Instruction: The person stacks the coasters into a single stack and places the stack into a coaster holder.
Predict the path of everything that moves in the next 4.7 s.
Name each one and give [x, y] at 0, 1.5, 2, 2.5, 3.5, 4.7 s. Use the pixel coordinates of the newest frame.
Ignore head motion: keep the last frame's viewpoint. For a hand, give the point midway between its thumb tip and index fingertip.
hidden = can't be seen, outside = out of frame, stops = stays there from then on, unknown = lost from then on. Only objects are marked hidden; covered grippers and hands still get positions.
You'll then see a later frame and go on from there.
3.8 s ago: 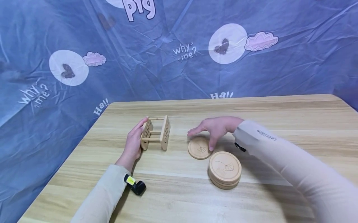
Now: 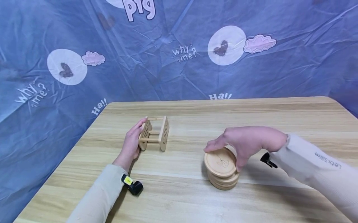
round wooden coaster: [220, 161] [224, 167] [225, 166] [226, 167] stops
left hand: [146, 123] [147, 123] [148, 123] [140, 117] [232, 166] [235, 175]
right hand: [226, 161] [230, 167] [231, 166] [233, 164] [235, 169] [228, 175]

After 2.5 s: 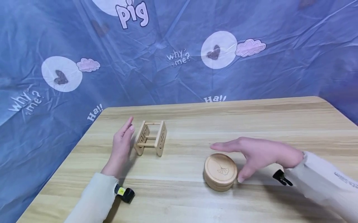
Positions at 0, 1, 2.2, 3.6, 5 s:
round wooden coaster: [220, 168] [221, 168] [223, 168] [215, 164] [205, 160]
stack of round wooden coasters: [220, 175] [221, 173] [223, 172] [217, 168] [211, 163]
left hand: [136, 121] [226, 167] [230, 176] [223, 168] [214, 165]
right hand: [227, 165] [230, 170] [224, 176] [216, 169] [215, 164]

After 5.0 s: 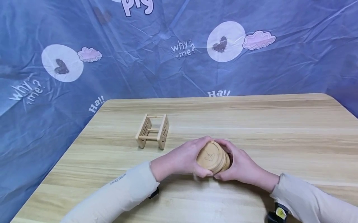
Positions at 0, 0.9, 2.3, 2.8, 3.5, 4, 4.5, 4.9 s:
round wooden coaster: [209, 156] [204, 154] [189, 149] [177, 139] [153, 125] [141, 121] stops
stack of round wooden coasters: [215, 159] [212, 158] [200, 149] [189, 139] [163, 125] [151, 121] [148, 120] [148, 120]
left hand: [218, 161] [211, 157] [195, 152] [182, 142] [159, 128] [147, 123] [145, 121] [147, 120]
right hand: [218, 160] [217, 162] [208, 150] [195, 140] [170, 124] [158, 120] [155, 118] [154, 119]

